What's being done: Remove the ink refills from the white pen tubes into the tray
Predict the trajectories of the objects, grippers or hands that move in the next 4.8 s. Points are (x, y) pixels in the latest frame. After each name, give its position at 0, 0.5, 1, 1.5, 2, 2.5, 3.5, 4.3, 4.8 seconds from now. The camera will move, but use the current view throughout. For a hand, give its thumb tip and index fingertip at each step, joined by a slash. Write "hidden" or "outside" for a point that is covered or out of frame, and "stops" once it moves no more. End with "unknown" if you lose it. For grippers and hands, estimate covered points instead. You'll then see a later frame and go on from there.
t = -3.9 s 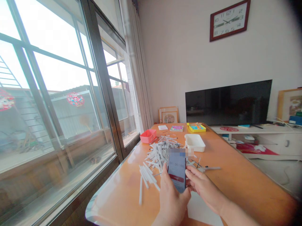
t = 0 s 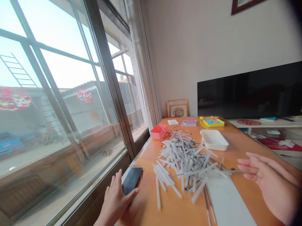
black smartphone: (131, 180) (132, 178) (136, 173) (140, 167) (140, 167) hidden hidden hidden hidden
white plastic tray: (214, 139) (214, 139) (214, 139) (219, 140) (238, 148) (243, 151) (239, 150) stops

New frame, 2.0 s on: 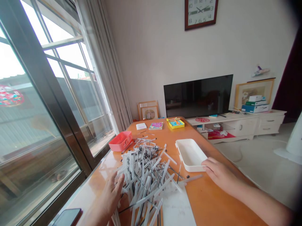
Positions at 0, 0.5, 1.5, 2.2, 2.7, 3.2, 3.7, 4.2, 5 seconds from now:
white plastic tray: (191, 154) (194, 159) (189, 161) stops
left hand: (123, 175)/(119, 172) (125, 171)/(121, 171) (127, 172)/(127, 168) (159, 191)/(161, 190) (149, 184)/(151, 187) (137, 174)/(135, 172) (136, 173)/(134, 174) (140, 176)/(138, 176) (142, 177)/(141, 177)
right hand: (205, 168)/(205, 172) (210, 176)/(207, 180) (193, 187)/(190, 189) (168, 174)/(166, 177) (172, 144)/(172, 143) (149, 172)/(154, 176) (158, 161)/(161, 161) (171, 170)/(174, 166) (169, 174)/(168, 170)

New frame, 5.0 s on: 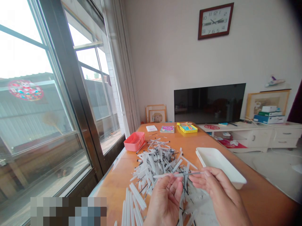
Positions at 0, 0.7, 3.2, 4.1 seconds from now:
white pen tube: (169, 176) (182, 176) (185, 172) (200, 187)
left hand: (171, 176)/(169, 176) (178, 173)/(178, 174) (189, 179)/(190, 184) (202, 194)/(203, 194)
right hand: (206, 174)/(201, 170) (202, 167)/(195, 170) (174, 151)/(176, 149) (210, 179)/(207, 180)

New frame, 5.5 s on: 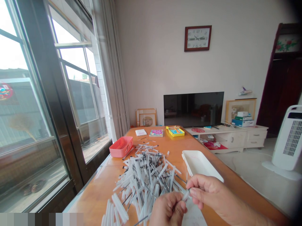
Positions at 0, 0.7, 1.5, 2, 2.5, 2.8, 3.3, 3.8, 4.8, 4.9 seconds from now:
white plastic tray: (201, 165) (201, 165) (201, 165) (201, 165) (201, 165) (201, 165) (201, 165) (196, 163) (198, 161) (198, 161)
white pen tube: (185, 196) (186, 198) (188, 199) (187, 199) (186, 201) (188, 201) (184, 202) (172, 189) (157, 191) (157, 192)
left hand: (188, 203)/(186, 214) (188, 202)/(187, 215) (188, 206)/(188, 218) (185, 208)/(186, 216) (185, 210)/(186, 213) (192, 207)/(190, 220) (183, 208)/(184, 214) (179, 192)/(176, 199) (154, 174)/(154, 178) (154, 174)/(153, 178)
right hand: (189, 189)/(189, 192) (188, 184)/(197, 199) (188, 186)/(200, 200) (188, 187)/(201, 199) (187, 189)/(199, 201) (187, 187)/(197, 201) (185, 187)/(197, 200) (195, 176)/(196, 173) (166, 156)/(166, 152) (167, 155)/(167, 152)

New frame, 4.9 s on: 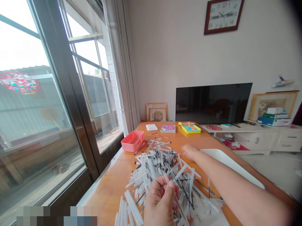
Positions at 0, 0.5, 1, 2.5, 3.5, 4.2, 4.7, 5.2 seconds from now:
white plastic tray: (226, 161) (226, 161) (226, 161) (226, 161) (222, 166) (233, 171) (253, 178) (257, 184)
white pen tube: (175, 196) (176, 196) (188, 204) (198, 207) (222, 168) hidden hidden hidden
left hand: (175, 180)/(172, 182) (166, 178)/(166, 183) (175, 184)/(172, 186) (192, 193)/(186, 198) (166, 178)/(160, 174) (167, 179)/(162, 175) (164, 178)/(160, 175) (159, 177)/(156, 175)
right hand: (182, 154)/(182, 150) (197, 174)/(196, 178) outside outside (237, 176)/(240, 182) (240, 187)/(250, 198) (234, 192)/(237, 198) (182, 186)/(184, 190)

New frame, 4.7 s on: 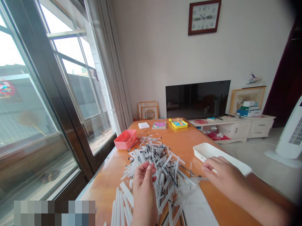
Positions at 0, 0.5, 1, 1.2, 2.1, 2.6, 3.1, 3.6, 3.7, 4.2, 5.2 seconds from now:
white pen tube: hidden hidden hidden hidden (173, 169) (183, 174) (178, 180) (197, 190) (198, 190) (194, 192) (148, 164)
thin black ink refill: hidden hidden (178, 172) (182, 171) (196, 164) (194, 166) (207, 164) (215, 167) (215, 168) (207, 173) hidden
left hand: (151, 164)/(149, 164) (148, 165)/(146, 164) (152, 169)/(153, 166) (160, 175)/(164, 172) (167, 175)/(167, 175) (175, 177)/(172, 176) (173, 172)/(171, 172) (201, 196)/(200, 195) (200, 195)/(200, 196) (199, 196)/(199, 197) (151, 164)/(152, 164)
right hand: (206, 169)/(208, 173) (168, 172)/(170, 174) (179, 172)/(177, 172) (187, 176)/(183, 169) (199, 174)/(198, 171) (200, 176)/(195, 171) (205, 172)/(203, 173) (213, 174)/(210, 175) (212, 176)/(209, 177) (203, 183)/(200, 187) (172, 165)/(170, 168)

